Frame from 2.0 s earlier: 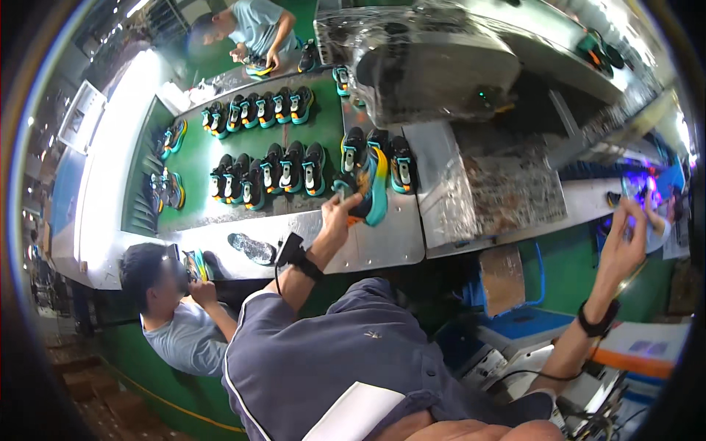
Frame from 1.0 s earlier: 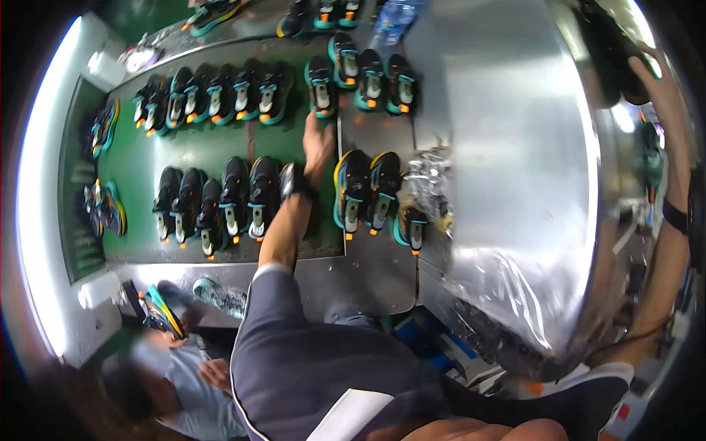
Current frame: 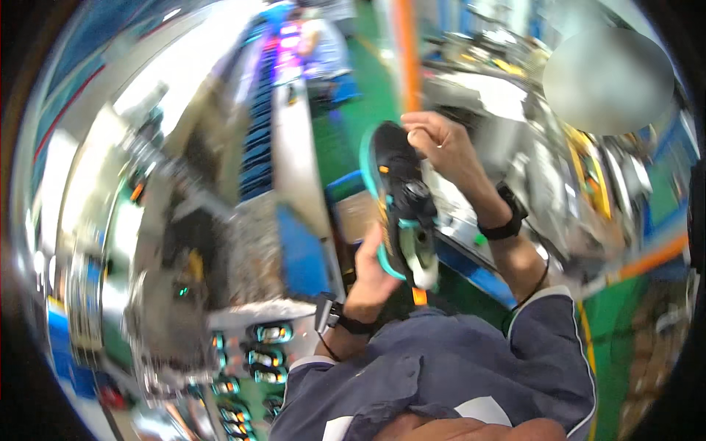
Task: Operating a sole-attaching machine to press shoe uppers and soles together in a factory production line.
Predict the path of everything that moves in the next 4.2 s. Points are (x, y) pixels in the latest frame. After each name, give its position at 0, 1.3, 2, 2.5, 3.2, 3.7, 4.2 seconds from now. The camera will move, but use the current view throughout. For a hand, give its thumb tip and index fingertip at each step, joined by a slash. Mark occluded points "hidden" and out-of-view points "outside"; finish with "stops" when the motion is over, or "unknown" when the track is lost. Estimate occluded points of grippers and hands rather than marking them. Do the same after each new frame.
black sneaker with teal and yellow sole: (402, 204) (565, 141) (557, 141) (557, 141) hidden hidden hidden
black sneaker with teal and yellow sole: hidden (541, 118) (450, 200) (359, 326) (229, 402) (222, 397) (221, 403)
black sneaker with teal and yellow sole: hidden hidden hidden hidden (130, 200) (130, 190) (118, 227)
left hand: (370, 218)/(407, 202) (522, 154)/(516, 154) (435, 237)/(433, 236) (373, 332)/(370, 329) (240, 399)/(245, 400) (237, 389)/(234, 397) (269, 375)/(272, 373)
right hand: (411, 140)/(404, 125) (576, 140)/(583, 143) (483, 212)/(482, 209) (456, 206)/(455, 202) (121, 183)/(128, 167) (113, 192)/(124, 181) (92, 226)/(81, 203)

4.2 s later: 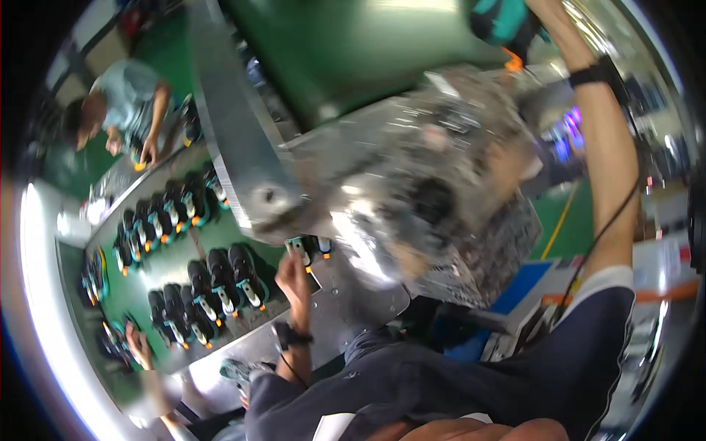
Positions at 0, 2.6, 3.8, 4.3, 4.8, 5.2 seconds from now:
black sneaker with teal and yellow sole: (505, 24) (535, 397) hidden hidden hidden hidden
black sneaker with teal and yellow sole: hidden (533, 353) (274, 265) (270, 248) (271, 254) (278, 261)
black sneaker with teal and yellow sole: hidden hidden (560, 57) (455, 8) outside (547, 93)
left hand: (299, 258)/(299, 256) (516, 365)/(521, 354) (276, 269)/(267, 267) (293, 260)/(270, 259) (298, 263)/(276, 259) (332, 279)/(318, 265)
right hand: outside (543, 397)/(546, 403) (587, 248)/(590, 242) unknown

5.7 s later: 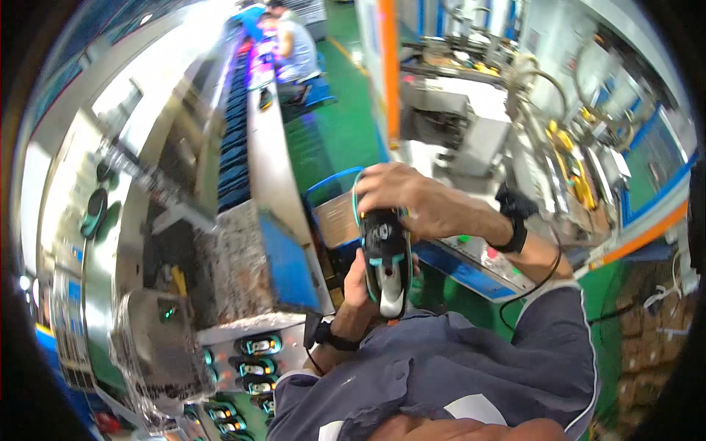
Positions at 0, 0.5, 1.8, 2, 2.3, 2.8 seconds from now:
black sneaker with teal and yellow sole: (385, 248) (555, 210) (529, 161) (534, 142) stops
black sneaker with teal and yellow sole: hidden (566, 147) (423, 166) (421, 178) (446, 166) (452, 170)
left hand: (353, 246)/(399, 234) (547, 188)/(534, 177) (396, 198)/(390, 200) (393, 207)/(392, 208) (415, 183)/(414, 185) (425, 185)/(425, 187)
right hand: (393, 234)/(374, 208) (566, 218)/(573, 205) (532, 141)/(540, 141) (520, 149)/(525, 146) (450, 231)/(453, 227) (442, 238)/(443, 230)

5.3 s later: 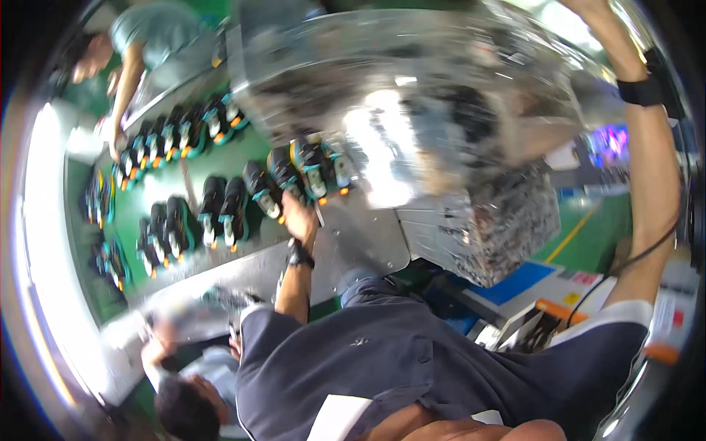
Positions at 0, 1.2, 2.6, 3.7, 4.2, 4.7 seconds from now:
black sneaker with teal and yellow sole: hidden (484, 426) (514, 406) hidden hidden hidden
black sneaker with teal and yellow sole: hidden (518, 430) (519, 360) (366, 271) (270, 121) (270, 90)
left hand: (307, 205)/(287, 193) (499, 423)/(507, 411) (500, 355)/(498, 346) (352, 277)/(355, 273) (273, 124)/(271, 127) (281, 126)/(262, 120)
right hand: outside (478, 431)/(480, 432) (507, 394)/(514, 394) (623, 219)/(631, 210) unknown

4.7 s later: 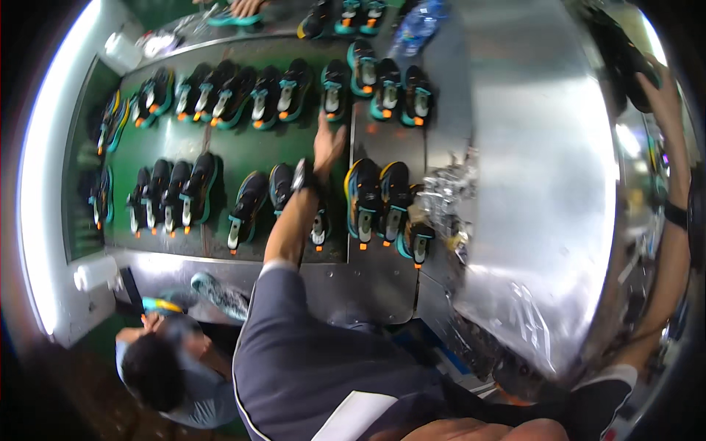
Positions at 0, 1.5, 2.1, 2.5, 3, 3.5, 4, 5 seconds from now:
black sneaker with teal and yellow sole: hidden outside outside outside outside (432, 431) (393, 301) hidden
left hand: (332, 135)/(313, 118) outside outside outside/(469, 432) (443, 425)/(445, 417) (412, 410)/(413, 397) (368, 280)/(362, 262) (348, 217)/(349, 207)

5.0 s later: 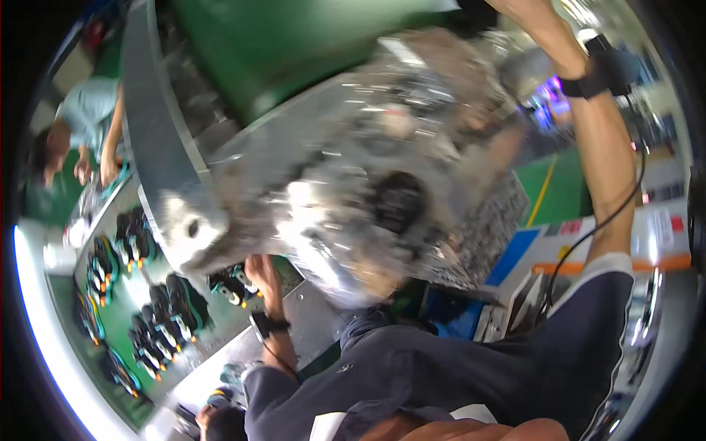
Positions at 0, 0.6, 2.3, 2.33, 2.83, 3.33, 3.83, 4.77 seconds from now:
black sneaker with teal and yellow sole: (477, 13) (564, 329) (532, 373) (532, 371) (542, 377) (542, 377) hidden hidden
black sneaker with teal and yellow sole: hidden hidden (539, 334) (541, 331) (497, 350) (443, 351) (273, 268) (267, 252)
black sneaker with teal and yellow sole: hidden hidden hidden hidden hidden hidden (603, 74) outside
left hand: (270, 251)/(264, 244) (550, 336)/(557, 318) (536, 342)/(535, 328) (538, 341)/(536, 329) (494, 357)/(490, 351) (439, 360)/(434, 353) (276, 278)/(269, 279) (283, 255)/(256, 249)
right hand: outside (619, 315)/(615, 301) (541, 370)/(541, 377) (540, 369)/(541, 376) (500, 351)/(502, 349) (494, 334)/(494, 332) (585, 215)/(586, 209) (496, 14)/outside

